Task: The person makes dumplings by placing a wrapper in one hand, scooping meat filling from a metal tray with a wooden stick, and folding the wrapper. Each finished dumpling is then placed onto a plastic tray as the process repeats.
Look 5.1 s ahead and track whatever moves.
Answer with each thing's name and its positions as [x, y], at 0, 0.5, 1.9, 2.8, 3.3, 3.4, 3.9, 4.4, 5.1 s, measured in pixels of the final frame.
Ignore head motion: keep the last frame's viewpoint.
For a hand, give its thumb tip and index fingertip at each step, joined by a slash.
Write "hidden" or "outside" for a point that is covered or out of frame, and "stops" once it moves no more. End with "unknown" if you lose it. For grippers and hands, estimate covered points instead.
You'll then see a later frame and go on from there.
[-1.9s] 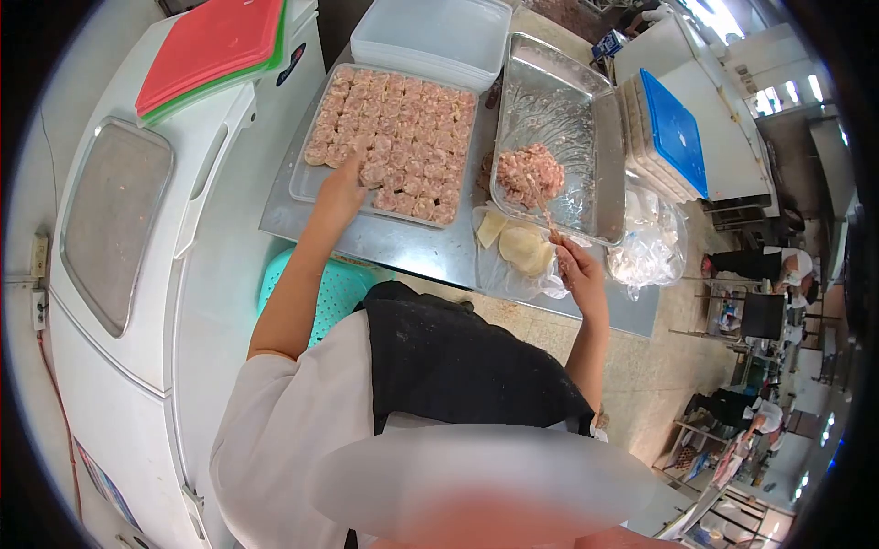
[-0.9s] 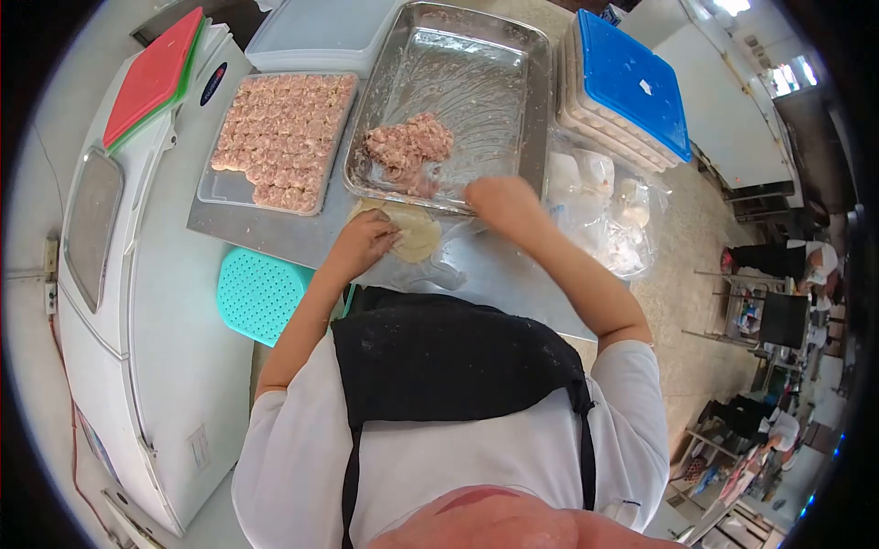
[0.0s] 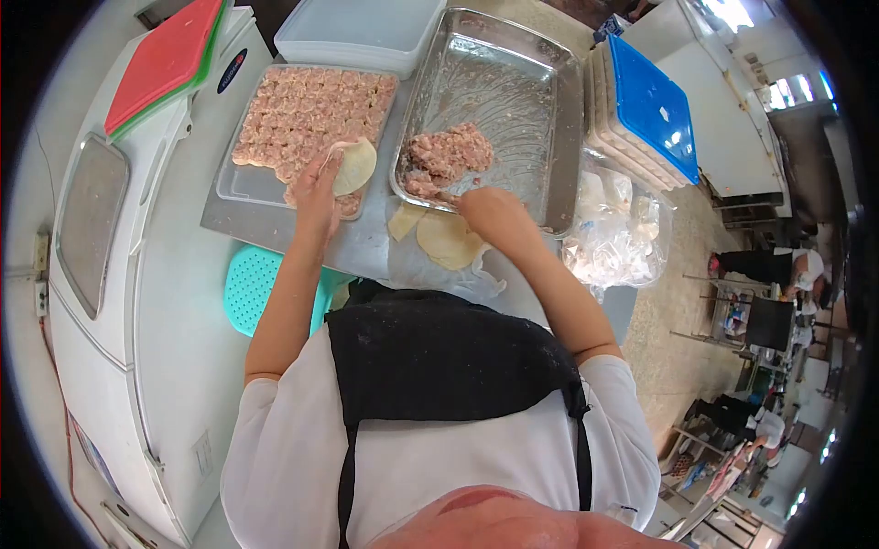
wooden-handled spreading stick: [446, 198] [467, 153] [516, 159] [465, 183] [426, 183] [445, 196] [456, 201] [511, 160] [517, 174]
round dumpling wrapper: [353, 166] [439, 128] [448, 147] [398, 167] [251, 162] [245, 177] [281, 175] hidden hidden
left hand: [335, 154]/[342, 142] [394, 88]/[439, 97] [469, 161]/[459, 142] [418, 204]/[417, 164] [252, 183]/[250, 155] [249, 190]/[247, 159] [277, 194]/[282, 153] [314, 206]/[325, 178] [447, 234]/[441, 227]
right hand: [464, 206]/[473, 212] [482, 186]/[481, 179] [542, 179]/[536, 160] [516, 209]/[514, 186] [443, 215]/[448, 198] [455, 229]/[456, 217] [470, 242]/[463, 237] [534, 174]/[537, 173] [546, 181]/[547, 181]

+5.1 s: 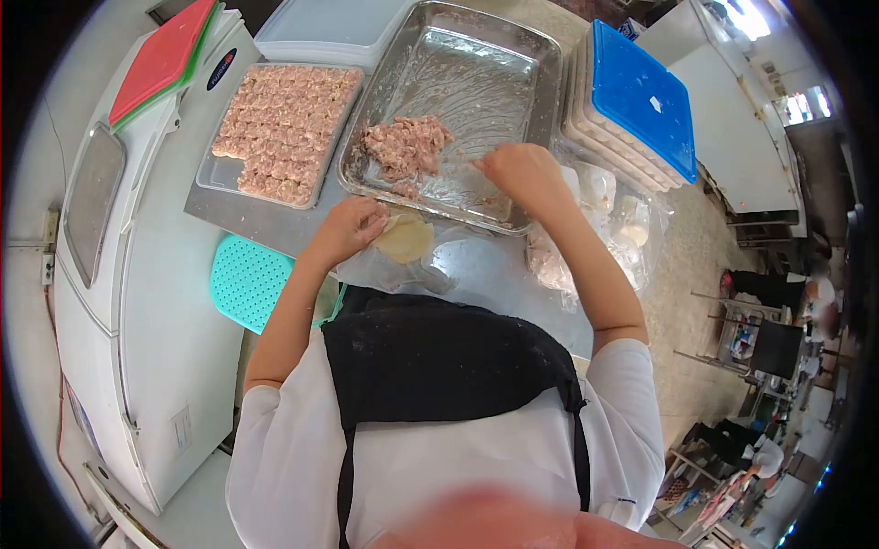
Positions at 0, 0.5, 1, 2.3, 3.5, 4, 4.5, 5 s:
wooden-handled spreading stick: [464, 163] [413, 193] [378, 186] [474, 124] [446, 165] [478, 159] [440, 155] [324, 164]
round dumpling wrapper: [398, 229] [357, 187] [344, 126] [383, 109] [404, 144] [396, 131] [376, 143] [263, 137]
left hand: [386, 224]/[382, 218] [344, 172]/[355, 168] [332, 117]/[341, 108] [362, 100]/[388, 82] [426, 166]/[428, 129] [414, 164]/[408, 134] [397, 174]/[408, 137] [278, 167]/[290, 122]
right hand: [496, 170]/[500, 171] [445, 197]/[453, 200] [392, 190]/[404, 197] [505, 150]/[499, 145] [481, 184]/[476, 172] [512, 176]/[513, 167] [482, 190]/[486, 170] [351, 192]/[356, 170]

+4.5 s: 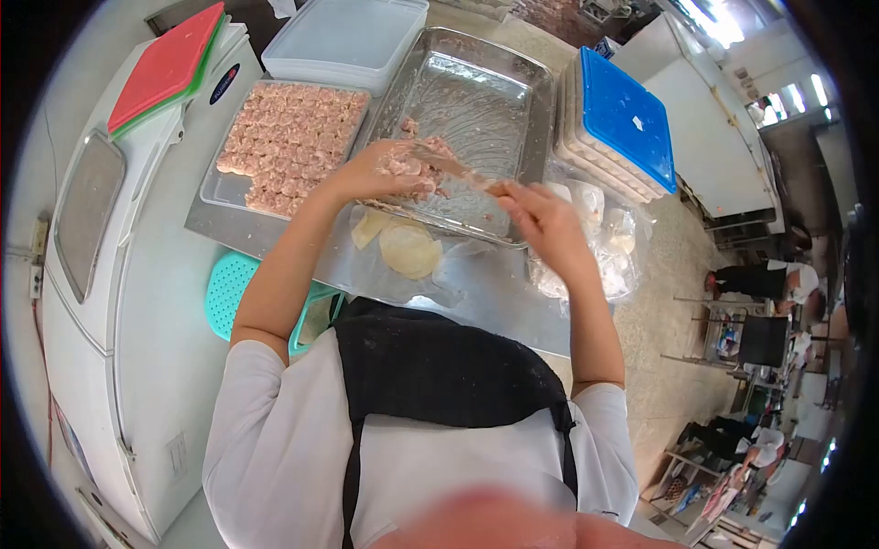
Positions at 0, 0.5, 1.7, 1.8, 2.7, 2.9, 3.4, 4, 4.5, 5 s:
wooden-handled spreading stick: [466, 174] [358, 179] [390, 210] [405, 210] [488, 162] [450, 214] [469, 206] [441, 208] [401, 201] [436, 163]
round dumpling wrapper: [404, 162] [305, 149] [228, 162] stops
round dumpling wrapper: hidden hidden hidden hidden [423, 243] [423, 243] [423, 243] [408, 242] [328, 162] [388, 134]
left hand: [424, 191]/[430, 158] [306, 181]/[316, 138] [237, 184]/[228, 153] [236, 183]/[230, 152] [403, 201]/[409, 168] [403, 209]/[412, 179] [411, 173]/[402, 164] [396, 244]/[401, 234] [322, 160]/[333, 152] [352, 104]/[396, 105]
right hand: [505, 205]/[505, 188] [388, 206]/[391, 185] [403, 237]/[406, 227] [418, 234]/[421, 226] [519, 174]/[527, 178] [480, 226]/[488, 226] [500, 207]/[504, 209] [473, 214]/[484, 218] [422, 205]/[429, 211] [459, 188]/[459, 175]

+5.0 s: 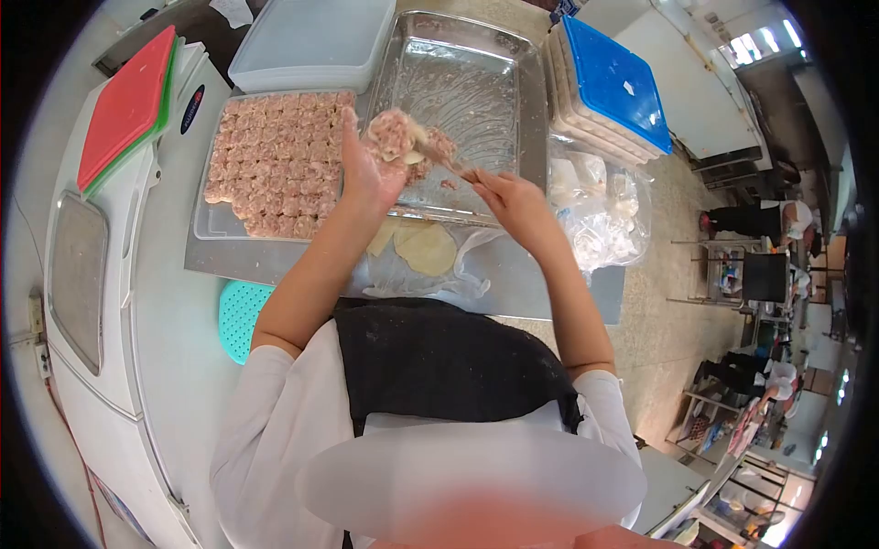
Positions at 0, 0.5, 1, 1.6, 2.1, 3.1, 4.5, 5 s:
wooden-handled spreading stick: [450, 163] [461, 163] [473, 176] [491, 149] [446, 183] [403, 208] [463, 204] [482, 194]
round dumpling wrapper: [393, 139] [418, 138] [439, 165] [424, 161] [390, 176] [233, 217] hidden hidden
left hand: [348, 112]/[395, 106] [369, 113]/[410, 110] [465, 186]/[468, 142] [447, 173]/[438, 140] [417, 203]/[409, 170] [236, 228]/[232, 186] [242, 232]/[218, 201] [419, 255]/[424, 236]
right hand: [479, 187]/[475, 172] [506, 186]/[497, 167] [514, 191]/[498, 184] [524, 166]/[516, 157] [496, 200]/[490, 180] [418, 238]/[417, 222] [500, 203]/[501, 205] [513, 192]/[520, 194]

